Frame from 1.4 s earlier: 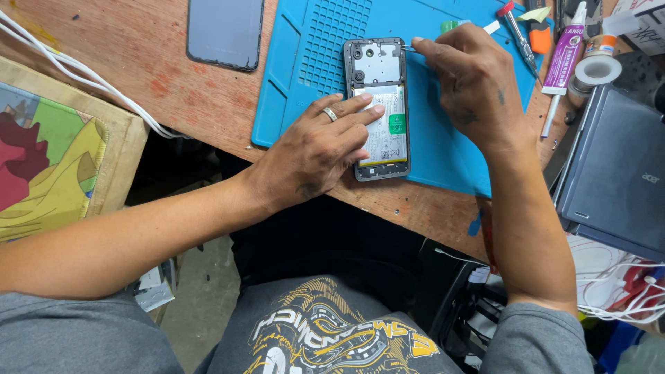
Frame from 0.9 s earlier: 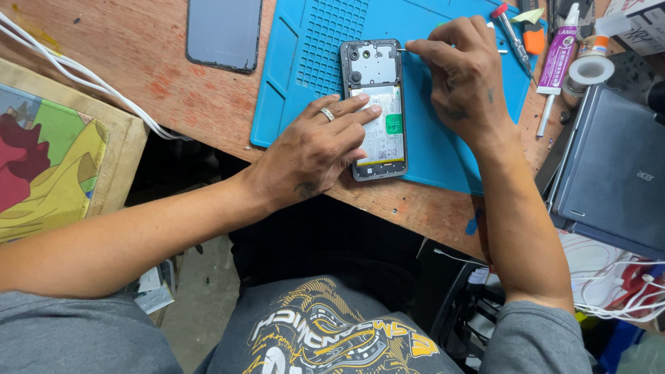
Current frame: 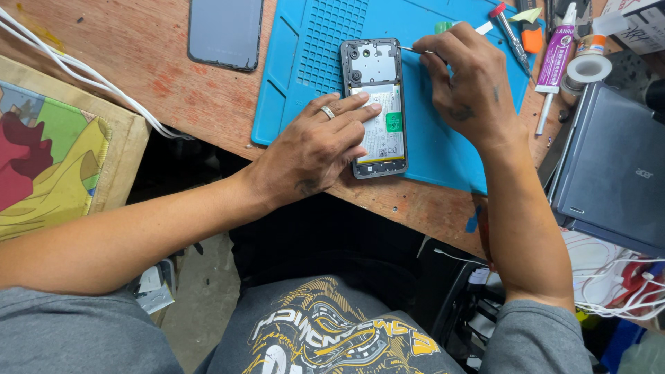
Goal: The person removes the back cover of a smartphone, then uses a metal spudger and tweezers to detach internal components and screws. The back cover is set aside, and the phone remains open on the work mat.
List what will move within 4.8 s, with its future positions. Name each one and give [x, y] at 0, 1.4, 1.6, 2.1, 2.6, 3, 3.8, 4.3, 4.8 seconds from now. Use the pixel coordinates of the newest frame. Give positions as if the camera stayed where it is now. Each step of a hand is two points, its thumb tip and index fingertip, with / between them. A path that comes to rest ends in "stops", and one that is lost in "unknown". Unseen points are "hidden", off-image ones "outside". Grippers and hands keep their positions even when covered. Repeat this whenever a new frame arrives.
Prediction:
right hand: [431, 59]/[423, 54] [427, 47]/[426, 42] [421, 55]/[421, 49] [417, 57]/[426, 35] [408, 63]/[418, 39] [425, 55]/[424, 52] [421, 62]/[420, 52] [422, 54]/[427, 51] [419, 49]/[425, 51]

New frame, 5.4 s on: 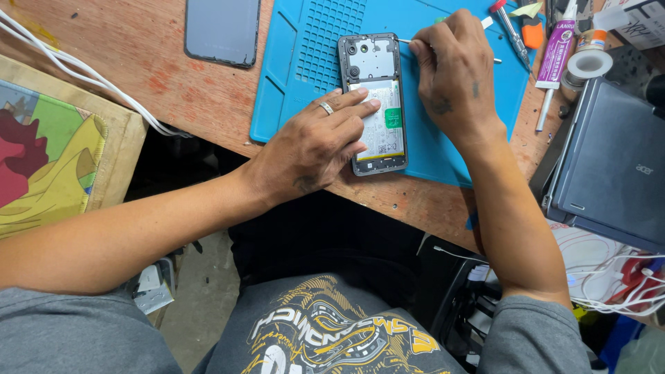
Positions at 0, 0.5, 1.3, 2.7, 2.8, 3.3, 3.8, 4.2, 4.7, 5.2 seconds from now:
metal tweezers: [428, 47] [427, 50] [423, 50] [443, 49] [444, 55] [411, 99] [403, 113] [404, 111] [391, 115] [399, 111]
left hand: [363, 150]/[357, 136] [363, 149]/[357, 133] [366, 148]/[359, 135] [365, 149]/[356, 139] [365, 149]/[356, 139] [360, 118]/[345, 108] [367, 144]/[360, 110] [366, 132]/[358, 107] [361, 121]/[357, 99] [371, 143]/[369, 127]
right hand: [417, 44]/[422, 46] [414, 51]/[417, 49] [412, 44]/[412, 44] [428, 35]/[427, 32] [418, 41]/[418, 38] [377, 94]/[378, 89] [369, 123]/[378, 115] [371, 109]/[366, 115] [380, 132]/[357, 110] [376, 130]/[364, 121]

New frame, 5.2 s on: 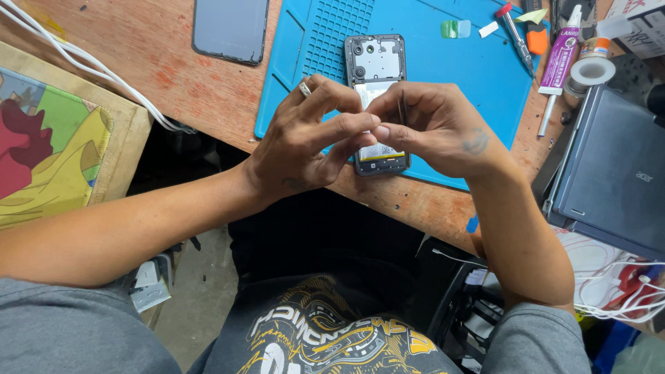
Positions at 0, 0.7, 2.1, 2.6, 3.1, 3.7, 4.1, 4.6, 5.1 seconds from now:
metal tweezers: [403, 111] [467, 66] [431, 72] [425, 67] [424, 66] [423, 61] [432, 59] [435, 52] [430, 63]
left hand: [374, 142]/[373, 126] [366, 137]/[340, 149] [364, 151]/[348, 149] [360, 151]/[350, 146] stops
right hand: [380, 129]/[367, 120] [471, 27]/[457, 14] [419, 71]/[412, 48] [412, 60]/[403, 39] [413, 62]/[402, 39] [411, 57]/[405, 37] [417, 52]/[416, 48] [426, 38]/[424, 41] [416, 61]/[413, 44]

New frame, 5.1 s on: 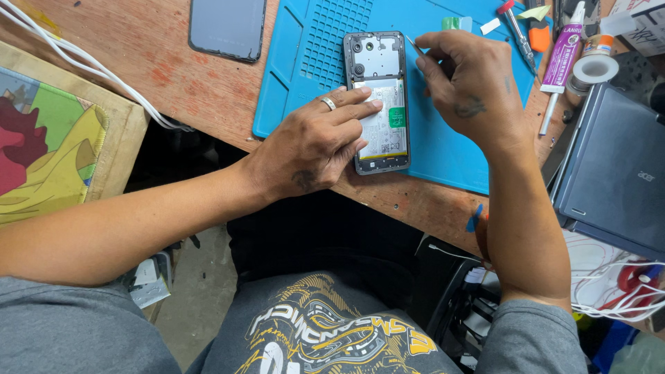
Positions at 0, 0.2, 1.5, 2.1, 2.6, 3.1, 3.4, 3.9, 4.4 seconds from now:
metal tweezers: [436, 62] [437, 64] [434, 54] [442, 57] [427, 53] [429, 53] [434, 55] [426, 46] [451, 44]
right hand: [422, 59]/[419, 42] [423, 60]/[418, 45] [429, 48]/[415, 37] [431, 53]/[421, 43] [430, 56]/[413, 40] [428, 49]/[410, 36] [427, 45]/[411, 32] [425, 33]/[412, 29] [429, 33]/[427, 31]

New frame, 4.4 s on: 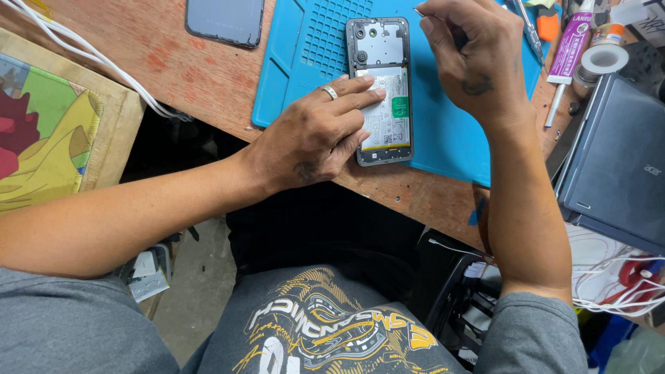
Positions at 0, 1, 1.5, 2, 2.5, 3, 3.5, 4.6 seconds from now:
metal tweezers: [453, 32] [419, 108] [443, 46] [405, 18] outside [431, 32] [426, 66] [451, 68]
left hand: [365, 136]/[349, 136] [369, 117]/[354, 117] [368, 123]/[344, 129] [363, 124]/[355, 120] [356, 129]/[351, 124] [356, 127]/[348, 122] [357, 126]/[350, 119] [346, 99]/[333, 98]
right hand: [431, 21]/[429, 19] [385, 120]/[379, 109] [429, 48]/[428, 34] [397, 24]/[393, 7] [372, 12]/[384, 14] [416, 14]/[437, 39] [392, 63]/[411, 65] [434, 72]/[427, 46]

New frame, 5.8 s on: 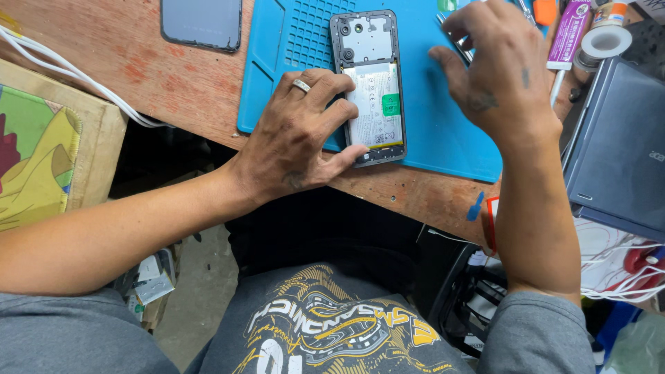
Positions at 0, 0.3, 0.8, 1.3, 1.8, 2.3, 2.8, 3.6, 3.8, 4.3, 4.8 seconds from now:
open smartphone with exposed battery: [368, 88] [368, 89] [369, 90] [369, 90] [374, 91] [374, 91] [366, 90] [365, 92] [363, 91] [355, 81] [346, 94]
metal tweezers: [457, 43] [470, 59] [490, 87] stops
left hand: [359, 153]/[347, 116] [359, 158]/[350, 109] [362, 155]/[352, 110] [359, 152]/[358, 92] [359, 143]/[354, 90] [346, 105]/[323, 84] [352, 110]/[325, 97] [348, 109]/[322, 103] [343, 105]/[324, 100] [331, 86]/[313, 91] [332, 57]/[347, 62]
right hand: [439, 49]/[457, 32] [397, 74]/[410, 58] [388, 71]/[395, 70] [390, 63]/[391, 56] [387, 67]/[398, 65] [390, 65]/[400, 63] [379, 71]/[390, 70] [398, 58]/[407, 53] [405, 47]/[412, 45] [393, 67]/[401, 61] [404, 80]/[405, 63]

